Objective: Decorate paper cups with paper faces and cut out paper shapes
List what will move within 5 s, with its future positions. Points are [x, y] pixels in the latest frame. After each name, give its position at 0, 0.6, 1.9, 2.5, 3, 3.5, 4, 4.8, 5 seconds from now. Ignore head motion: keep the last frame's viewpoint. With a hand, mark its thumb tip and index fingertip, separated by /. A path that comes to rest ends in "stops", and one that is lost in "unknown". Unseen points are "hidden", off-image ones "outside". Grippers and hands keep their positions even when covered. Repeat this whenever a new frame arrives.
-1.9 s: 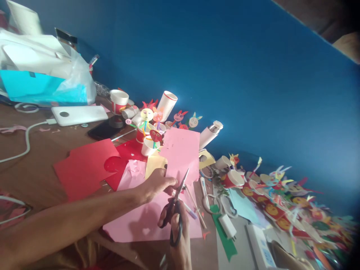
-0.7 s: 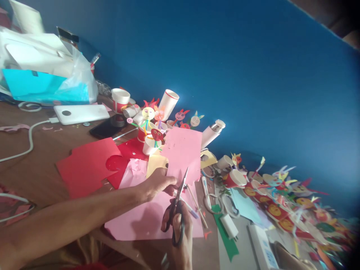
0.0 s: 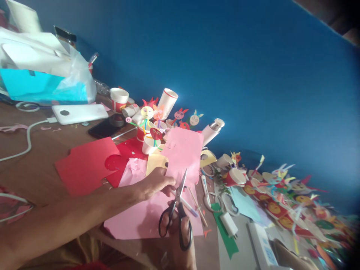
black-handled scissors: [178, 201] [178, 195] stops
left hand: [176, 182]/[177, 184] [175, 180]/[176, 182] [176, 177]/[176, 179] [174, 177]/[174, 178] [174, 177]/[173, 177] [173, 178]/[172, 178] [180, 177]/[176, 181] stops
right hand: [187, 215]/[170, 204] [185, 211]/[171, 201] [183, 208]/[173, 196] [183, 207]/[173, 196] [182, 209]/[172, 199] [181, 210]/[172, 197] [184, 207]/[174, 198] stops

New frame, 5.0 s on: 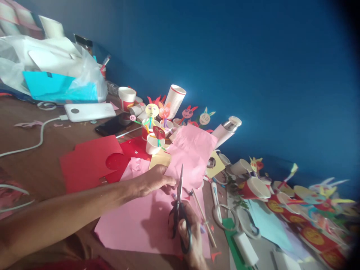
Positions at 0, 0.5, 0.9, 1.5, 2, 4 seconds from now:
black-handled scissors: [179, 202] [179, 202] [179, 203] [178, 205] [178, 204] [206, 250]
small pink paper piece: [191, 156] [191, 156] [192, 159] [189, 162] [189, 164] [191, 178]
left hand: [177, 184]/[176, 184] [177, 185]/[177, 186] [176, 185]/[175, 187] [174, 187]/[173, 188] [174, 189]/[172, 189] [173, 193]/[168, 189]
right hand: [182, 222]/[173, 206] [181, 224]/[173, 205] [180, 225]/[173, 208] [181, 226]/[172, 210] [182, 228]/[172, 209] outside/[211, 252]

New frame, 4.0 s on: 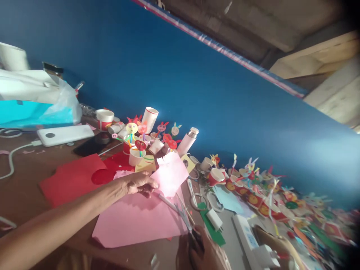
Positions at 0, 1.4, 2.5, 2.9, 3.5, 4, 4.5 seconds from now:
black-handled scissors: [188, 224] [191, 231] [191, 231] [191, 231] [188, 215] [191, 217] [176, 179]
small pink paper piece: [170, 174] [163, 182] [172, 176] [171, 176] [168, 174] [167, 173] [165, 171]
right hand: [196, 250]/[193, 229] [152, 205]/[151, 219] [159, 189]/[155, 198] [174, 203]/[172, 210] [194, 225]/[191, 211] [201, 227]/[199, 232] [179, 180]/[176, 185]

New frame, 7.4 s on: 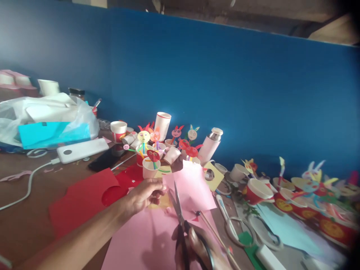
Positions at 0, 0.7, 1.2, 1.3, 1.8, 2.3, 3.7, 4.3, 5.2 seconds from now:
small pink paper piece: [190, 188] [197, 195] [197, 197] [197, 197] [196, 197] [195, 197] [194, 202] [195, 204] [195, 205]
left hand: [168, 187]/[164, 189] [174, 196]/[168, 200] [174, 198]/[170, 203] [174, 199]/[170, 203] [174, 198]/[169, 202] [173, 198]/[169, 202] [171, 201]/[167, 203] stops

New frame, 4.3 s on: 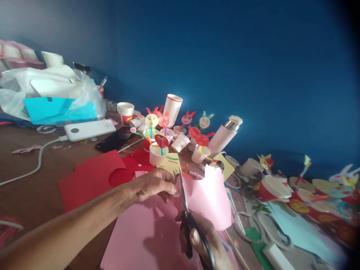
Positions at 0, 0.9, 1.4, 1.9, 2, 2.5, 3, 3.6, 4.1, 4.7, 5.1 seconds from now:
black-handled scissors: [186, 210] [186, 211] [200, 233] [208, 198] [203, 196] [182, 170] [181, 171] [192, 167] [202, 160] [204, 160] [205, 180]
small pink paper piece: [206, 197] [206, 198] [206, 198] [198, 202] [195, 205] [182, 194] [179, 190] [188, 190] [193, 187] [191, 184] [187, 178]
left hand: [179, 192]/[178, 195] [178, 192]/[176, 194] [175, 189]/[167, 190] [172, 203]/[169, 203] [171, 202]/[168, 202] [167, 186]/[163, 186] [172, 189]/[165, 190] [181, 185]/[178, 186] [190, 173]/[188, 176] [183, 169]/[181, 173] [178, 163]/[174, 169]
right hand: [190, 230]/[177, 224] [187, 228]/[176, 224] outside/[202, 245] [196, 210]/[202, 187] [196, 212]/[203, 186] [180, 181]/[182, 167] [180, 186]/[177, 173] [188, 179]/[186, 168] [192, 171]/[195, 160] [194, 163]/[200, 156] [200, 192]/[196, 182]

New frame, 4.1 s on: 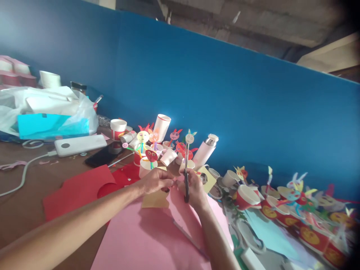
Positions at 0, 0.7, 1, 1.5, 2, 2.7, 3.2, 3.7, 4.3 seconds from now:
black-handled scissors: [186, 173] [187, 172] [188, 189] [179, 206] [175, 208] stops
small pink paper piece: [179, 197] [177, 194] [174, 189] [176, 192] [176, 192] [177, 192] [178, 193] [179, 192] [180, 195]
left hand: [176, 184]/[174, 187] [170, 181]/[169, 185] [166, 176]/[162, 181] [167, 176]/[163, 180] unknown
right hand: [178, 183]/[181, 173] [179, 175]/[184, 169] [183, 198]/[181, 192] [181, 216]/[175, 222] [175, 217]/[171, 220] [169, 215]/[169, 219] [166, 214]/[166, 219] stops

